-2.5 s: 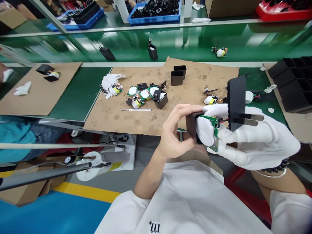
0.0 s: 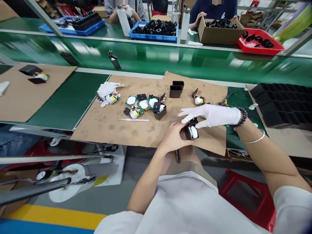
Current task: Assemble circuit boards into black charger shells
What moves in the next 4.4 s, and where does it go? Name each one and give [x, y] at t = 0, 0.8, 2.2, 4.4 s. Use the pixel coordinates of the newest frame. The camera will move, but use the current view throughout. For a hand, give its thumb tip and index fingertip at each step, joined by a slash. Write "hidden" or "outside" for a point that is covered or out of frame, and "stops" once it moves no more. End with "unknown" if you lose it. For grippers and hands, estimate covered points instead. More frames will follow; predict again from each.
black charger shell: [191, 133] [192, 131] [199, 131] [216, 69]
left hand: [192, 141]/[190, 124] [197, 136]/[191, 125] [188, 129]/[187, 122] [187, 128]/[190, 128]
right hand: [193, 128]/[181, 122] [197, 128]/[194, 121] [198, 134]/[197, 128] [212, 59]/[216, 57]

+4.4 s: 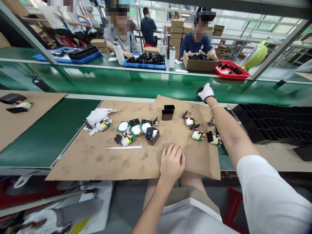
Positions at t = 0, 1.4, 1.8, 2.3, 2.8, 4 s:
black charger shell: [200, 93] [177, 94] stops
circuit board with plug cap: [189, 121] [189, 121] [189, 121] [189, 121] [189, 121] [237, 161]
black charger shell: [167, 115] [167, 115] [167, 115] [167, 115] [175, 123] [186, 167]
left hand: [180, 152]/[184, 151] [178, 150]/[177, 154] [179, 151]/[180, 153] [180, 140]/[178, 129] [175, 127]/[177, 127] [193, 179]/[185, 160]
right hand: [196, 86]/[199, 84] [242, 109]/[237, 108] [231, 129]/[224, 124] [200, 134]/[198, 129] [204, 126]/[199, 121] [247, 177]/[239, 144]

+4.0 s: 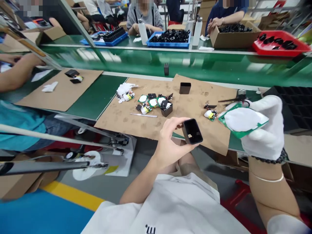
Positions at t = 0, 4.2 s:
left hand: [197, 140]/[191, 122] [197, 146]/[193, 130]

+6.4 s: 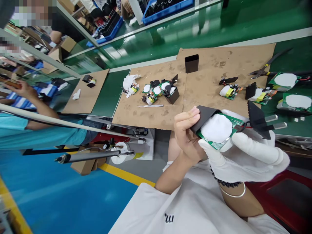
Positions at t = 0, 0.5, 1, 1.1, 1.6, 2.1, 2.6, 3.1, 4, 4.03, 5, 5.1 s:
circuit board with plug cap: hidden hidden [212, 126] [207, 122] [215, 111] [224, 120] [221, 124] [223, 126] [233, 104] [232, 104] hidden hidden
black charger shell: [203, 119] [201, 120] [200, 118] [198, 116] [209, 115] [223, 125] [221, 132] [222, 134] [227, 109] [226, 108] [224, 107] [224, 107]
left hand: [206, 135]/[200, 118] [205, 133]/[200, 120] [200, 129]/[198, 118] [201, 127]/[197, 117] [221, 123]/[209, 115] [220, 138]/[212, 120] [215, 142]/[213, 120] [215, 144]/[222, 124] [227, 116]/[226, 99] [227, 116]/[225, 99] [218, 115]/[219, 98] [217, 115]/[220, 98]

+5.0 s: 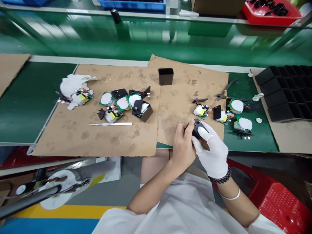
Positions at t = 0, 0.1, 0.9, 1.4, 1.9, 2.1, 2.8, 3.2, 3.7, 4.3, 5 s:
black charger shell: [199, 129] [199, 130] [203, 133] [204, 132] [203, 132] [205, 131] [247, 131] [245, 123] [216, 44] [192, 46] [192, 46]
circuit board with plug cap: hidden hidden outside outside outside outside outside outside outside [252, 49] [213, 142]
left hand: [193, 136]/[195, 120] [192, 135]/[195, 120] [192, 135]/[195, 126] [198, 136]/[192, 124] [197, 135]/[193, 116] [200, 138]/[188, 116] [188, 134]/[188, 123] [189, 135]/[191, 126] [189, 136]/[194, 132] [191, 140]/[197, 135] [171, 86]/[170, 65]
right hand: [194, 135]/[194, 127] [194, 135]/[193, 127] [195, 135]/[195, 129] [194, 134]/[197, 121] [195, 133]/[195, 123] [201, 135]/[200, 127] [234, 123]/[211, 120] [235, 120]/[218, 115] [205, 58]/[211, 50] [248, 51]/[249, 57] [207, 140]/[207, 137]

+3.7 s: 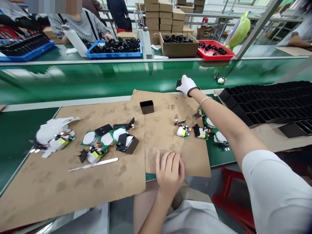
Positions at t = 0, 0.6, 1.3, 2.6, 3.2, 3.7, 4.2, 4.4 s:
black charger shell: [179, 84] [163, 86] stops
black charger shell: [147, 107] [147, 107] [151, 107] [181, 155] [189, 174] [193, 189] stops
circuit board with plug cap: [221, 81] [209, 82] [194, 164] [201, 175] [207, 184] [210, 189] [212, 194] [215, 195]
left hand: [177, 159]/[181, 154] [179, 163]/[184, 156] [153, 114]/[150, 97] [185, 166]/[178, 143] [188, 182]/[194, 160] [197, 192]/[205, 171] [201, 195]/[206, 169] [204, 197]/[208, 167]
right hand: [178, 87]/[181, 81] [209, 78]/[211, 82] [194, 159]/[193, 156] [204, 158]/[203, 148] [208, 208]/[219, 206] unknown

